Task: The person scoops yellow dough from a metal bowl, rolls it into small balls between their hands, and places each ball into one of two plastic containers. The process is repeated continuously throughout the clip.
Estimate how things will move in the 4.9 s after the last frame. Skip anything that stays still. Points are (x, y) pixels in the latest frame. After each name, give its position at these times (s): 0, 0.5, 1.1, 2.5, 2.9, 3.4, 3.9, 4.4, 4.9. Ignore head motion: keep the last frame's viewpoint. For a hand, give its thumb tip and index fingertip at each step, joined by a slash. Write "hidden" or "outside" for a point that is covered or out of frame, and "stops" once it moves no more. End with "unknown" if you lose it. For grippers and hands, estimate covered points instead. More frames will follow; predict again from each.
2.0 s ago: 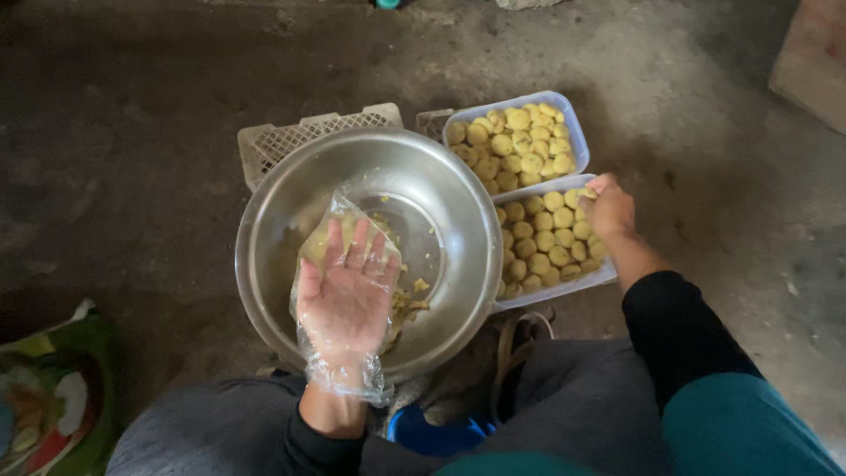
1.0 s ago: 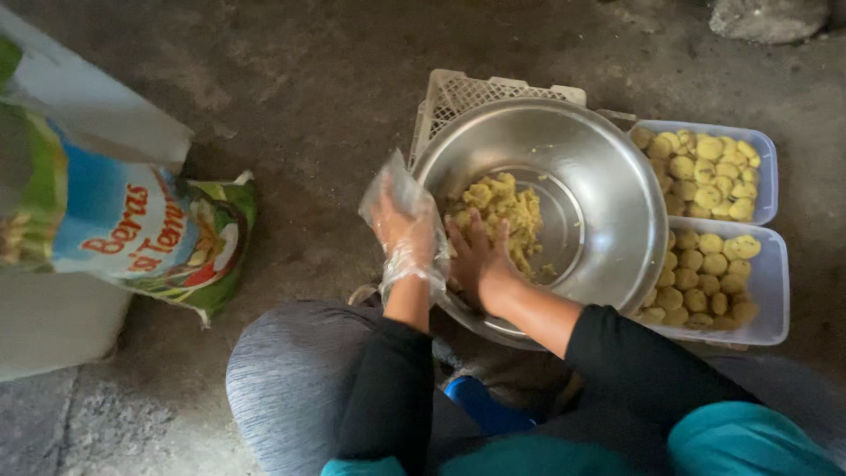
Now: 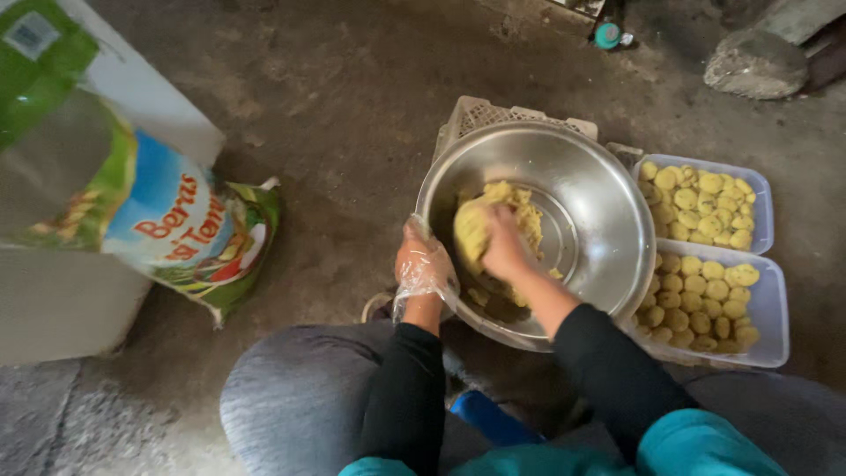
large metal bowl: (534, 234) (523, 245) (520, 247) (531, 237) (501, 241) (550, 234) (539, 243) (560, 238) (560, 238)
mass of yellow dough: (494, 235) (525, 258) (504, 258) (517, 269) (488, 281) (523, 266) (519, 263) (568, 256) (568, 256)
left hand: (431, 240)/(413, 224) (417, 242)/(404, 235) (413, 232)/(397, 220) (421, 234)/(413, 236) (412, 236)/(405, 234) (432, 230)/(425, 231) (474, 207)/(447, 170) (589, 249)/(573, 218) (603, 242)/(605, 231)
right hand: (488, 245)/(480, 204) (551, 280)/(566, 241) (530, 281)/(507, 250) (571, 217)/(558, 221) (462, 262)/(490, 222) (491, 287)/(487, 255) (563, 277)/(562, 243) (609, 262)/(600, 247) (599, 271)/(618, 228)

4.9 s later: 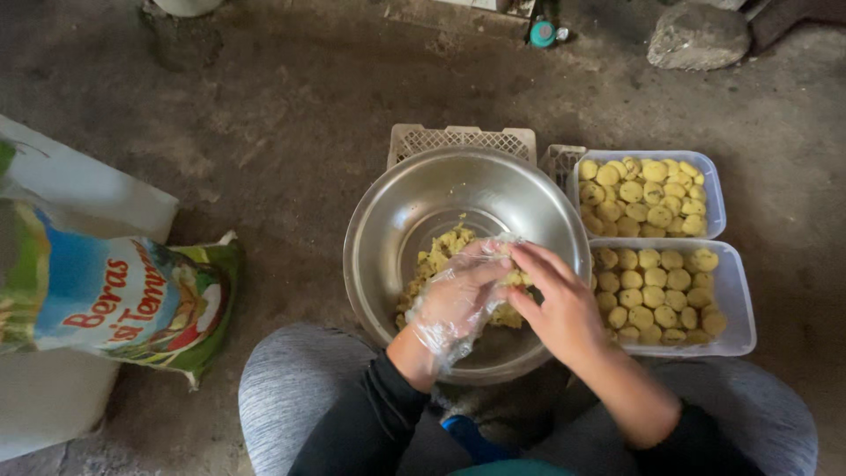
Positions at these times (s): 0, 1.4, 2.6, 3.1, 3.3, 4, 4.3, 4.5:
small yellow dough ball: (518, 276) (555, 252) (562, 265) (584, 276) (568, 268) (517, 319) hidden hidden
left hand: (505, 262)/(510, 249) (468, 258)/(456, 229) (467, 250)/(482, 240) (475, 262)/(488, 251) (476, 262)/(497, 255) (487, 262)/(534, 238) (484, 293)/(502, 257) (438, 311)/(475, 277)
right hand: (507, 291)/(515, 247) (560, 243)/(542, 243) (584, 229)/(558, 249) (596, 220)/(576, 258) (582, 249)/(570, 252) (466, 313)/(458, 266) (463, 318)/(458, 262) (465, 298)/(479, 257)

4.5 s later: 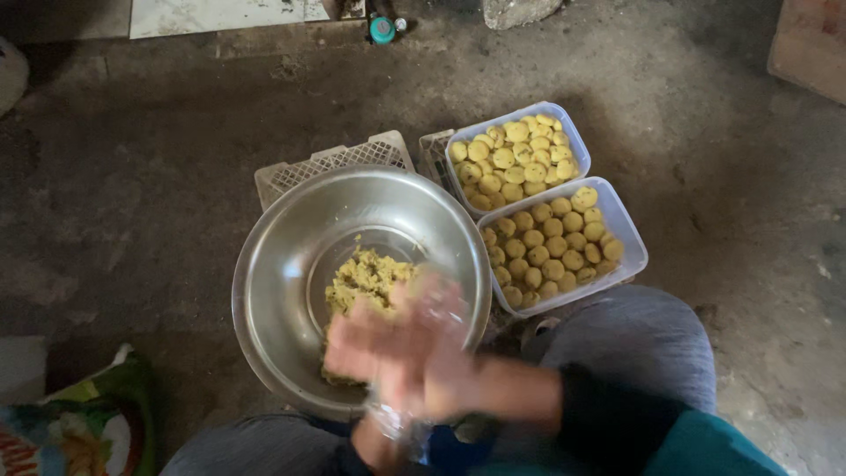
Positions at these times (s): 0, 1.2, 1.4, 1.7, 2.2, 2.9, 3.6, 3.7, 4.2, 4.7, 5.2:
small yellow dough ball: hidden (391, 338) (396, 337) (473, 246) (552, 201) stops
small yellow dough ball: hidden hidden hidden hidden hidden (431, 261) (414, 292) (416, 290) (456, 263) (465, 253) (437, 255)
left hand: (359, 343)/(385, 295) (329, 284)/(385, 232) (326, 289)/(375, 240) (320, 292)/(361, 253) (288, 292)/(326, 250) (370, 284)/(358, 257) (401, 285)/(401, 277) (403, 288)/(402, 279) (378, 298)/(385, 272) (360, 289)/(380, 262) (354, 290)/(383, 260)
right hand: (364, 332)/(352, 294) (407, 340)/(389, 301) (408, 348)/(399, 321) (479, 265)/(477, 244) (557, 183)/(570, 175) (431, 269)/(422, 258) (411, 312)/(396, 273) (413, 307)/(400, 275) (456, 228)/(442, 245) (474, 204)/(459, 250) (441, 220)/(414, 231)

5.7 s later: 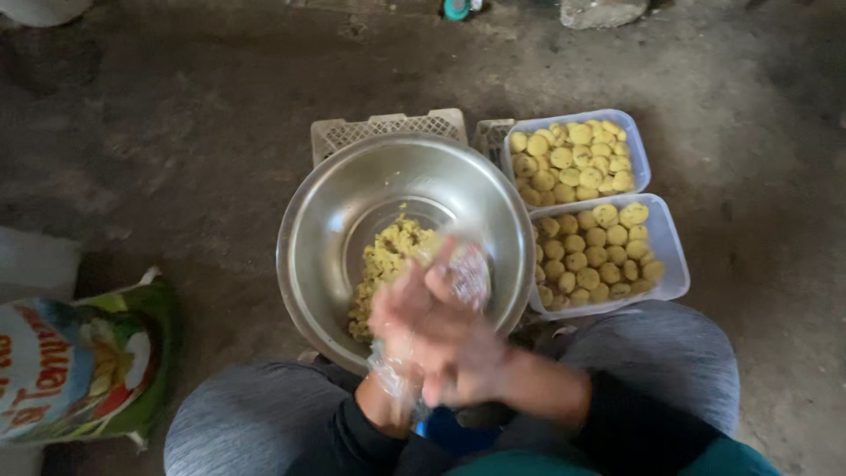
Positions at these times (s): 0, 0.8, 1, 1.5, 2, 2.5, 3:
small yellow dough ball: hidden hidden hidden (428, 315) (644, 219) (633, 233) (633, 233)
left hand: (398, 333)/(393, 253) (421, 289)/(447, 242) (431, 298)/(436, 237) (378, 254)/(421, 218) (378, 255)/(417, 226) (362, 254)/(393, 223) (388, 256)/(400, 236)
right hand: (410, 349)/(385, 296) (429, 340)/(404, 290) (436, 339)/(404, 288) (437, 327)/(428, 300) (629, 219)/(637, 203) (560, 208)/(561, 195) (476, 280)/(478, 275)

